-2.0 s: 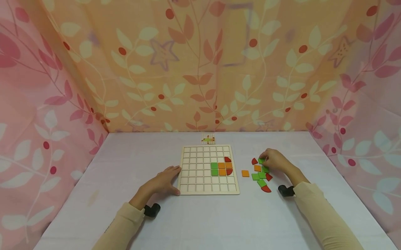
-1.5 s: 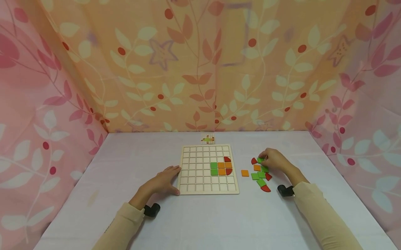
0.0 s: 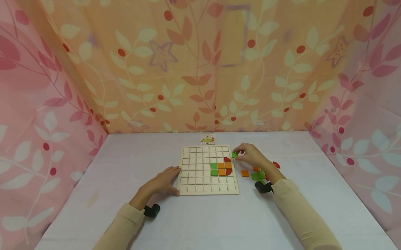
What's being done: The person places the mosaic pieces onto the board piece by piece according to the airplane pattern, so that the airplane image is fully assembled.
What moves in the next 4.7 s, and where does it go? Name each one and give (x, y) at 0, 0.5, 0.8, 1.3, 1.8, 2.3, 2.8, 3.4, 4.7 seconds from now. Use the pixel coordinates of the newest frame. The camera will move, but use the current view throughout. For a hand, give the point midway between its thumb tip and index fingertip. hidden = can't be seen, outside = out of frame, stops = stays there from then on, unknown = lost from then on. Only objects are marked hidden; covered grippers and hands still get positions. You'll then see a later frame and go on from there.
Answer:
green square tile: (235, 155) (223, 157) (217, 159) (210, 162) (206, 165) stops
right hand: (233, 156) (221, 158) (215, 160) (208, 164) (204, 167) (204, 168) (206, 167) (218, 165) (258, 168)

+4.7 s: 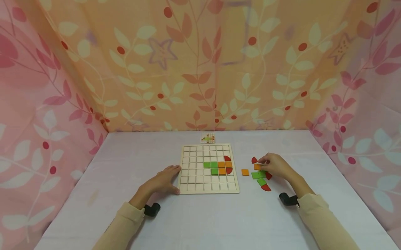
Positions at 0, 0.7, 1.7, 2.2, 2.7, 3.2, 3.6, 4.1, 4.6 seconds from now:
green square tile: (264, 167) (265, 168) (264, 168) (265, 166) (254, 165) (245, 162) (235, 161) (224, 162) (214, 164)
right hand: (259, 167) (264, 170) (264, 170) (263, 168) (253, 167) (243, 164) (233, 163) (221, 164) (211, 166)

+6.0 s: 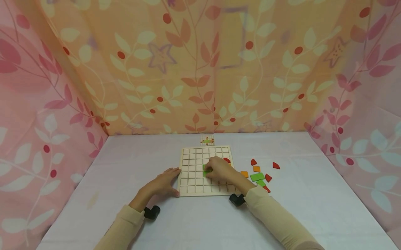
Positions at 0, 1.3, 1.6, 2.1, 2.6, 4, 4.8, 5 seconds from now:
green square tile: (254, 178) (254, 178) (254, 178) (254, 178) (254, 177) (250, 169) (233, 163) (228, 162)
right hand: (205, 175) (243, 174) (248, 179) (252, 181) (252, 181) (248, 172) (231, 164) (226, 164)

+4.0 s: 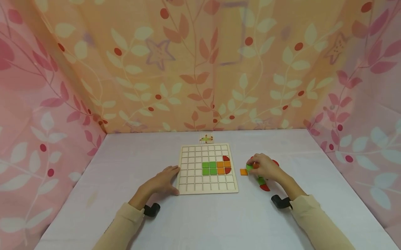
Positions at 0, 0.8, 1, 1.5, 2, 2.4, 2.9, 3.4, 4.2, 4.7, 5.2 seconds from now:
green square tile: (249, 167) (233, 161) (228, 160) (216, 159) (207, 161) (202, 162) (198, 165) stops
right hand: (248, 170) (230, 162) (225, 162) (213, 161) (204, 163) (198, 165) (195, 168) (196, 167) (215, 158) (227, 161) (242, 167)

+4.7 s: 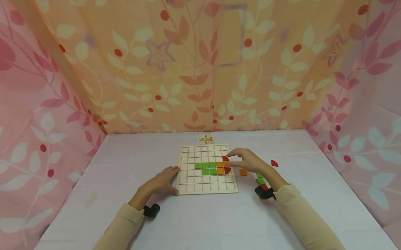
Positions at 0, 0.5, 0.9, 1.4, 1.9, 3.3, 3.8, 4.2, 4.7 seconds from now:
green square tile: (259, 175) (259, 175) (259, 175) (259, 175) (260, 174) (256, 170) (249, 166) (242, 165) (233, 163)
right hand: (227, 161) (242, 167) (251, 172) (257, 175) (260, 176) (255, 171) (248, 168) (241, 166) (232, 165)

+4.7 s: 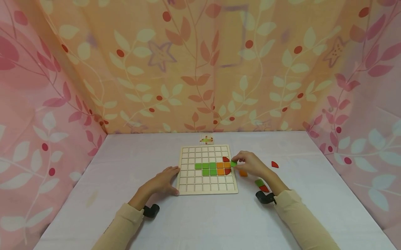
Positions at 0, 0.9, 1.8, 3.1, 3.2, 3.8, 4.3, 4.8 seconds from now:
green square tile: (234, 164) (213, 163) (201, 171) stops
right hand: (232, 165) (211, 164) (199, 173) (203, 174) (205, 174) (224, 175) (239, 178) (252, 183)

